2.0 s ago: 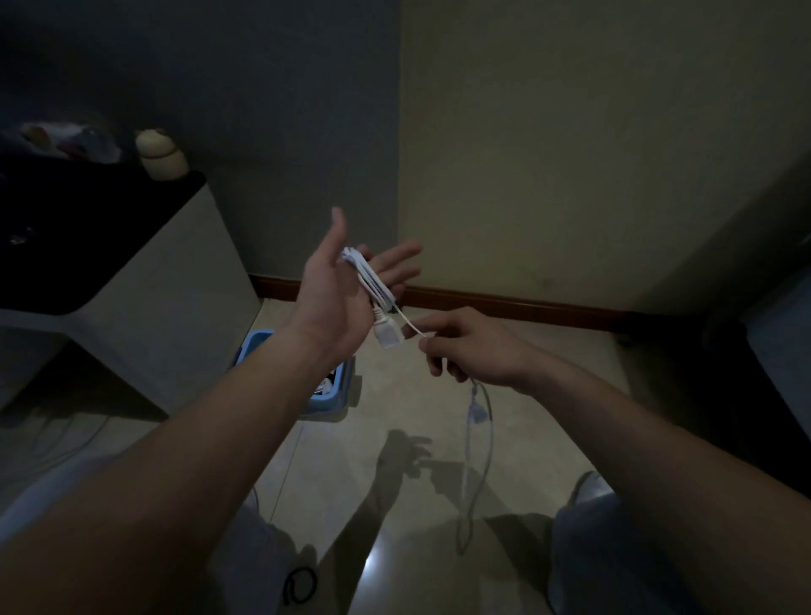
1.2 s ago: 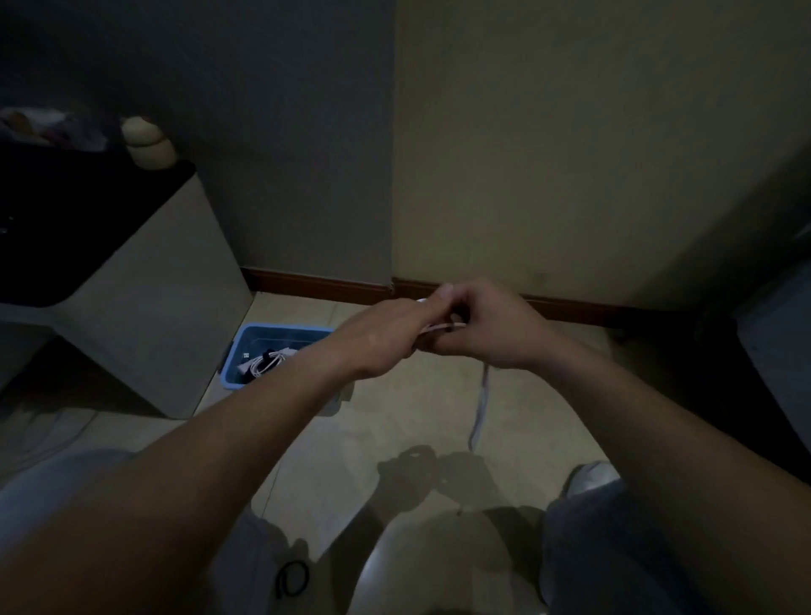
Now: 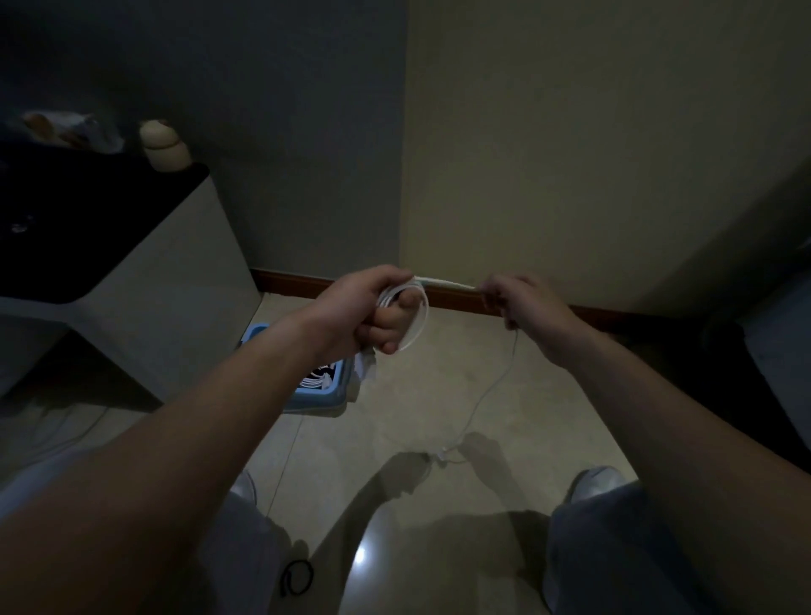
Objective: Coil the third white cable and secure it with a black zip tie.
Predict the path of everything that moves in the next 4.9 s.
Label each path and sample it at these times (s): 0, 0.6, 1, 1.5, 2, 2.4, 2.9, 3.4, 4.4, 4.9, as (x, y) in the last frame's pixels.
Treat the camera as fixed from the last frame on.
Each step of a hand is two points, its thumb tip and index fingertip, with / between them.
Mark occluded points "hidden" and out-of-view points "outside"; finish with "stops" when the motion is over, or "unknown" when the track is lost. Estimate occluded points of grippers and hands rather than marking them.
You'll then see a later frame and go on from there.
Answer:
white power cable: (405, 292) (374, 280) (405, 309) (429, 306) (394, 292) (383, 287) (418, 310) (432, 313) (388, 304) (388, 301)
left hand: (411, 275)/(406, 300) (350, 217)/(387, 252) (411, 255)/(443, 316) (438, 272)/(447, 323) (376, 233)/(390, 256) (370, 228)/(399, 261) (432, 263)/(440, 321) (445, 281)/(443, 329) (370, 253)/(391, 270) (370, 254)/(394, 270)
right hand: (483, 285)/(484, 307) (419, 336)/(398, 338) (418, 310)/(432, 330) (456, 279)/(461, 299) (442, 319)/(447, 343) (415, 326)/(403, 343) (418, 330)/(446, 342) (458, 284)/(470, 301) (410, 335)/(416, 332) (405, 343)/(398, 323)

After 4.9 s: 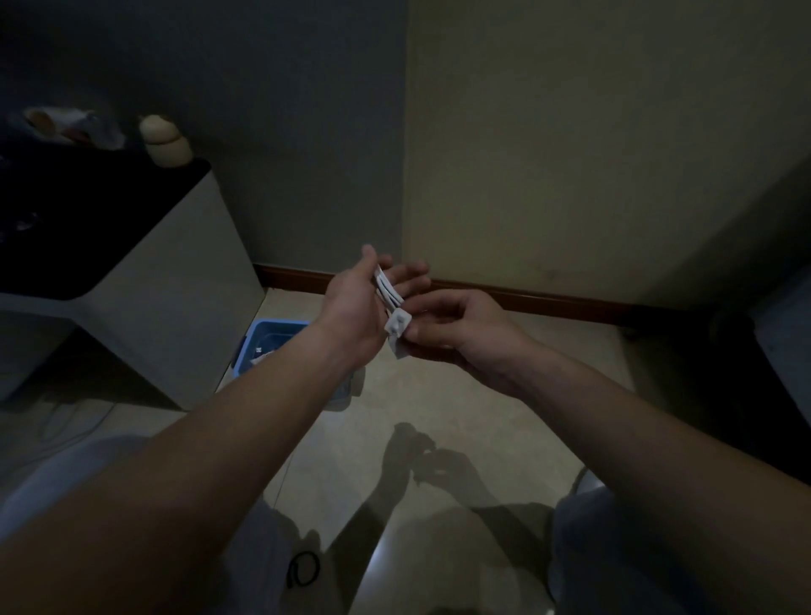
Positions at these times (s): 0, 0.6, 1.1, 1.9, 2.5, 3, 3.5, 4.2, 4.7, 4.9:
white power cable: (389, 294) (357, 268) (334, 380) (306, 410) (288, 429) (327, 319) (355, 293) (367, 281) (375, 287) (376, 287)
black cable tie: (303, 568) (303, 568) (303, 568) (300, 567) (337, 439) (401, 331) (392, 294) (391, 310) (391, 325) (392, 331)
left hand: (371, 247)/(396, 262) (386, 245)/(386, 275) (335, 355)/(325, 375) (318, 447)/(304, 451) (330, 395)/(321, 400) (324, 305)/(313, 273) (352, 294)/(347, 271) (366, 282)/(382, 258) (380, 290)/(392, 260) (384, 288)/(390, 256)
right hand: (407, 336)/(400, 316) (376, 304)/(399, 313) (341, 417)/(333, 416) (316, 575)/(311, 550) (340, 433)/(344, 426) (383, 294)/(386, 301) (388, 284)/(408, 291) (379, 282)/(375, 290) (391, 308)/(372, 299) (369, 319)/(369, 301)

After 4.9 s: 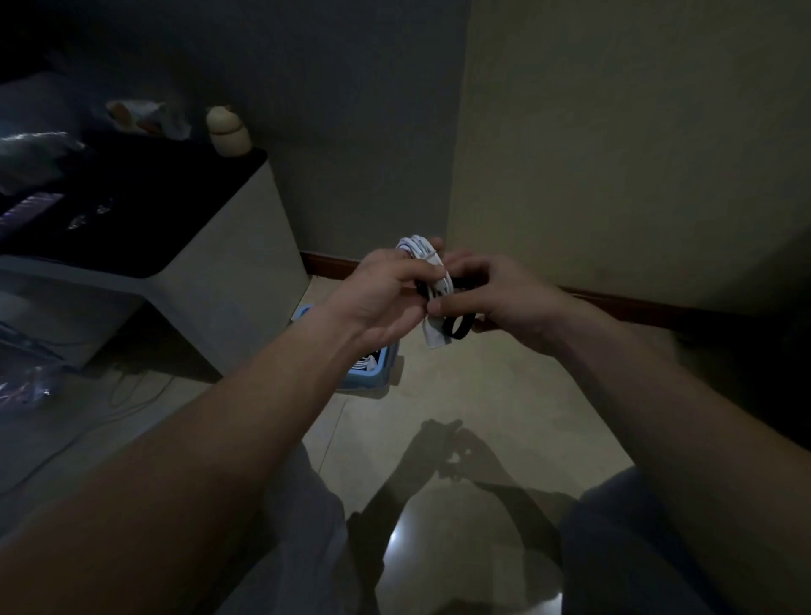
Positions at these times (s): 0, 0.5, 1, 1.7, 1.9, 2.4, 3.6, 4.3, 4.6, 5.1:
white power cable: (435, 276) (435, 273) (432, 272) (416, 266) (414, 261) (418, 269) (420, 279) (409, 273) stops
black cable tie: (459, 321) (457, 322) (459, 328) (452, 319) (450, 317) (458, 319) (455, 288) (440, 292) (443, 297) (438, 301)
left hand: (443, 278)/(450, 246) (445, 282)/(455, 253) (443, 278)/(446, 248) (430, 280)/(436, 248) (432, 286)/(437, 244) (427, 286)/(435, 254) (432, 292)/(437, 270) (417, 301)/(425, 269) (417, 304)/(432, 275) (409, 296)/(425, 274)
right hand: (427, 309)/(427, 290) (418, 320)/(412, 302) (412, 302)/(410, 299) (433, 274)/(411, 286) (431, 270)/(410, 295) (427, 282)/(419, 299) (451, 273)/(448, 285) (441, 278)/(428, 291) (443, 283)/(428, 295) (436, 282)/(420, 296)

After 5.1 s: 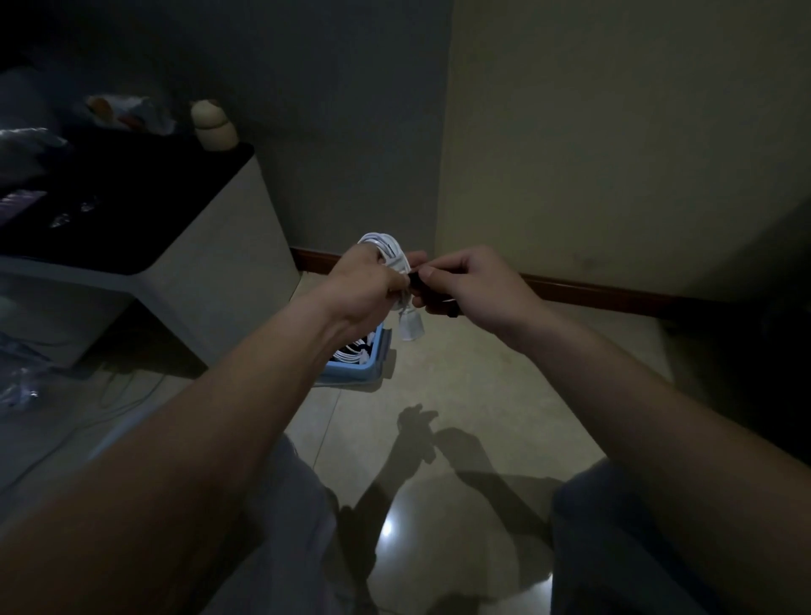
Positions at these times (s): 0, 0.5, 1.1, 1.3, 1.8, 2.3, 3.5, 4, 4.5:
white power cable: (397, 266) (394, 260) (395, 265) (396, 266) (403, 265) (417, 258) (409, 251) (409, 255) (403, 266)
black cable tie: (426, 288) (416, 289) (390, 297) (399, 304) (404, 301) (401, 291) (396, 283) (416, 269) (412, 274)
left hand: (398, 286)/(414, 265) (390, 296)/(412, 280) (394, 238)/(430, 260) (398, 240)/(443, 262) (406, 238)/(445, 263) (411, 231)/(426, 247) (402, 261)/(411, 275) (410, 264)/(414, 272) (409, 271)/(408, 269)
right hand: (424, 271)/(409, 285) (414, 249)/(414, 290) (401, 279)/(400, 280) (402, 289)/(406, 281) (408, 289)/(417, 283) (417, 282)/(429, 277) (413, 273)/(426, 265) (419, 278)/(433, 263) (416, 278)/(424, 265)

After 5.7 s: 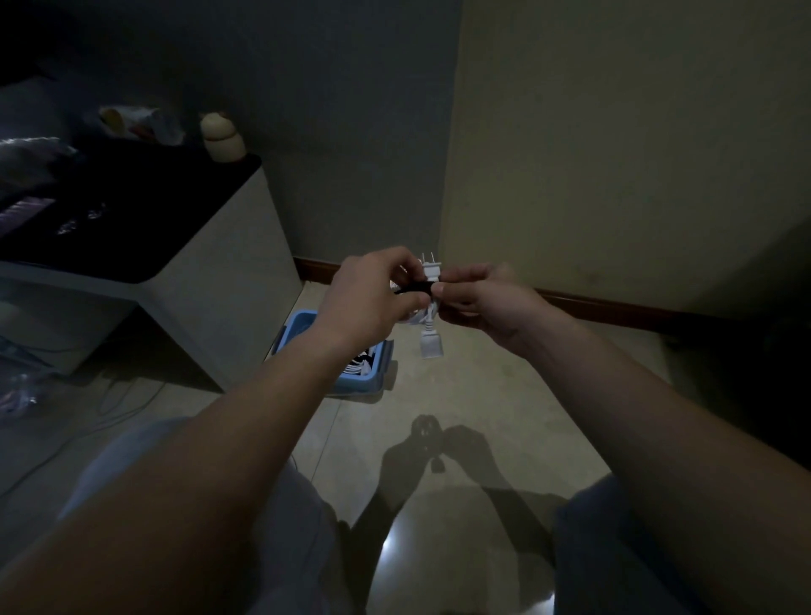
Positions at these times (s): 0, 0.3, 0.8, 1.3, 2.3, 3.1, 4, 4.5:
black cable tie: (419, 288) (425, 288) (430, 288) (428, 291) (436, 286) (439, 294) (443, 299) (438, 294)
left hand: (431, 297)/(424, 278) (435, 295)/(424, 286) (425, 289)/(423, 290) (422, 285)/(418, 279) (427, 280)/(425, 276) (429, 273)/(427, 285) (427, 291)/(415, 288) (430, 291)/(414, 287)
right hand: (429, 294)/(434, 280) (428, 293)/(432, 279) (430, 292)/(431, 281) (425, 297)/(434, 282) (441, 289)/(448, 277) (430, 282)/(434, 296) (455, 301)/(440, 303) (441, 294)/(427, 298)

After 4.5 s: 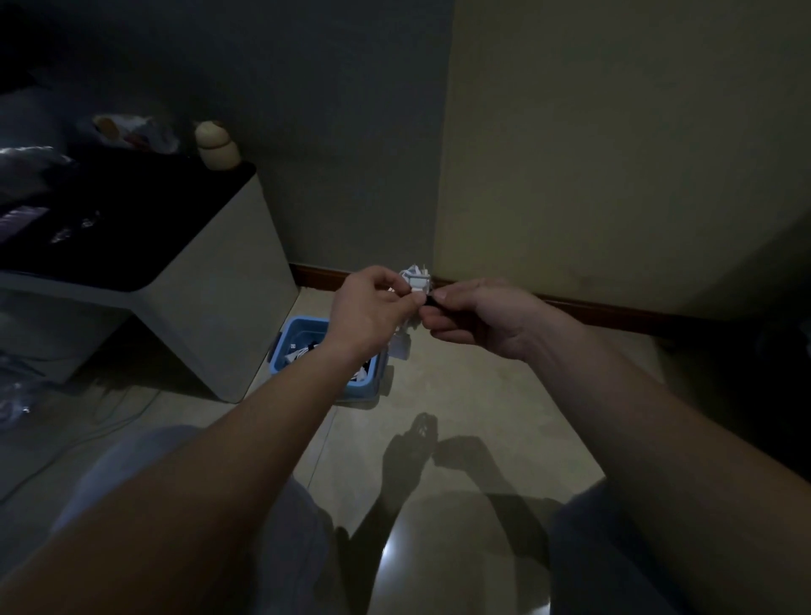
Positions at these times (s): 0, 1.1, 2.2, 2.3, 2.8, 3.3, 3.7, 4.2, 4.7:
white power cable: (413, 289) (418, 287) (404, 284) (401, 283) (386, 282) (374, 293) (361, 300) (330, 301) (337, 335)
black cable tie: (431, 301) (418, 296) (409, 280) (409, 278) (400, 276) (389, 275) (378, 279) (349, 290) (351, 329)
left hand: (423, 298)/(407, 294) (433, 295)/(423, 298) (399, 281)/(403, 280) (398, 283)/(395, 280) (385, 285)/(385, 280) (381, 283)/(373, 273) (358, 280)/(362, 285) (316, 298)/(314, 299) (328, 332)/(327, 329)
right hand: (434, 300)/(420, 305) (427, 300)/(427, 304) (416, 278)/(418, 280) (415, 276)/(416, 278) (389, 284)/(402, 280) (388, 276)/(386, 279) (363, 284)/(369, 284) (335, 296)/(345, 293) (345, 336)/(352, 341)

